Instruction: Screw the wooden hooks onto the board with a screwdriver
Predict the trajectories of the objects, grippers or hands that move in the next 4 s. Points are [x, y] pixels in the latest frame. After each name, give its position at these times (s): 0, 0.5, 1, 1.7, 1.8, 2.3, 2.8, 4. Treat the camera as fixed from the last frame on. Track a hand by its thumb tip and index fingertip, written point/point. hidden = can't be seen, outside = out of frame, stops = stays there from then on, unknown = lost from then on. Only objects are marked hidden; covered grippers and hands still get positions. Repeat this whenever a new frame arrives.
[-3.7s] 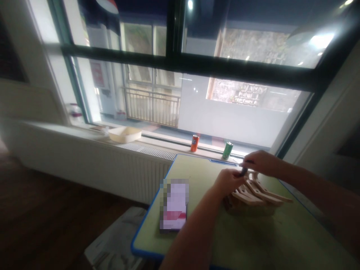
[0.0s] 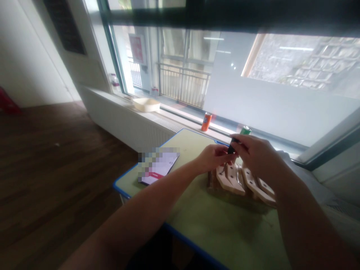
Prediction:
left hand: [236, 157]/[234, 159] [235, 159]/[234, 160] [234, 158]/[234, 159] [236, 159]/[236, 161] [236, 161]/[236, 158] [233, 158]/[237, 161] [234, 161]/[236, 162] [230, 162]/[230, 164]
right hand: [235, 144]/[229, 142] [233, 145]/[228, 142] [233, 145]/[229, 141] [234, 144]/[238, 149] [233, 144]/[237, 149] [236, 143]/[234, 144] [234, 144]/[234, 141] [228, 147]/[233, 145]

